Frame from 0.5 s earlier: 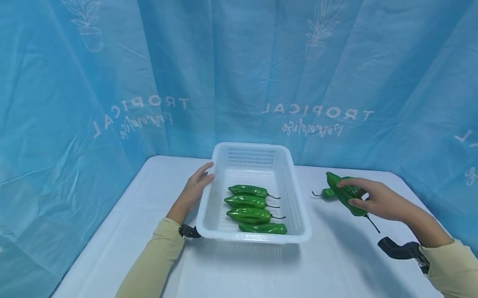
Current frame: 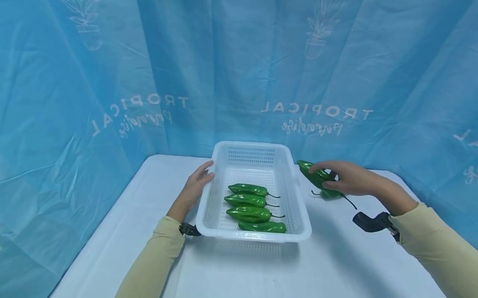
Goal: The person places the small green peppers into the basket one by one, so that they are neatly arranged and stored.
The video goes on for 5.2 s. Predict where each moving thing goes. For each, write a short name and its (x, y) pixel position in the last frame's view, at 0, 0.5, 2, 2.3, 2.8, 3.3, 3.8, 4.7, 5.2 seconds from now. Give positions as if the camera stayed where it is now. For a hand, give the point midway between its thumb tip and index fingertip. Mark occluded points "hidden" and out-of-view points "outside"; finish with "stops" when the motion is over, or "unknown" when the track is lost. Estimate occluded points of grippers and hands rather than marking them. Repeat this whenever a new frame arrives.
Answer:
small green pepper: (320, 178) (291, 173) (251, 170) (250, 172) (249, 178) stops
right hand: (316, 180) (291, 175) (251, 169) (251, 172) (252, 178) (252, 179) (252, 180) (259, 170) (294, 168)

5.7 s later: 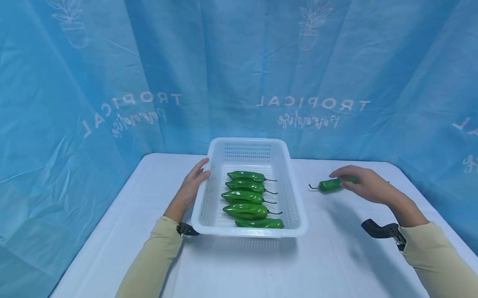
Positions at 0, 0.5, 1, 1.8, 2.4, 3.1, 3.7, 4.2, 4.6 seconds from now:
small green pepper: (332, 184) (332, 184) (334, 184) (339, 194) (344, 196) (344, 196) (343, 190) (337, 171) (331, 161)
right hand: (336, 181) (337, 184) (338, 182) (341, 188) (343, 192) (342, 192) (341, 187) (334, 168) (327, 157)

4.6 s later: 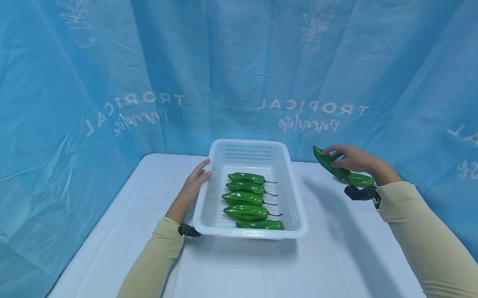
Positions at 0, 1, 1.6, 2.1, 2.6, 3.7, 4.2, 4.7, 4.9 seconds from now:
small green pepper: (332, 164) (286, 156) (258, 162) (252, 166) (250, 166) (248, 170) stops
right hand: (327, 160) (282, 152) (255, 160) (251, 163) (250, 164) (252, 168) stops

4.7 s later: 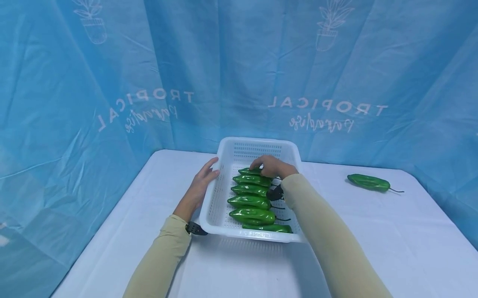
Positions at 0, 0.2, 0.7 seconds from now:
right hand: (260, 171) (260, 171) (260, 158)

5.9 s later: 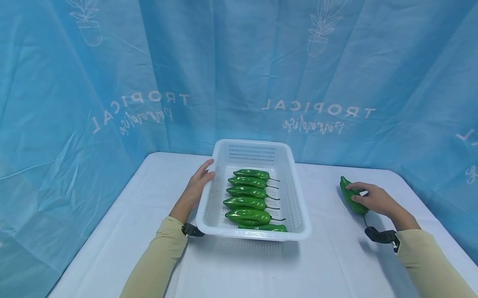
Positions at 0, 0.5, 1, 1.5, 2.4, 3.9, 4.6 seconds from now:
small green pepper: (354, 196) (337, 185) (323, 186) (315, 185) (267, 166) (252, 163) (252, 166)
right hand: (350, 194) (335, 186) (321, 188) (314, 187) (269, 169) (254, 163) (254, 166)

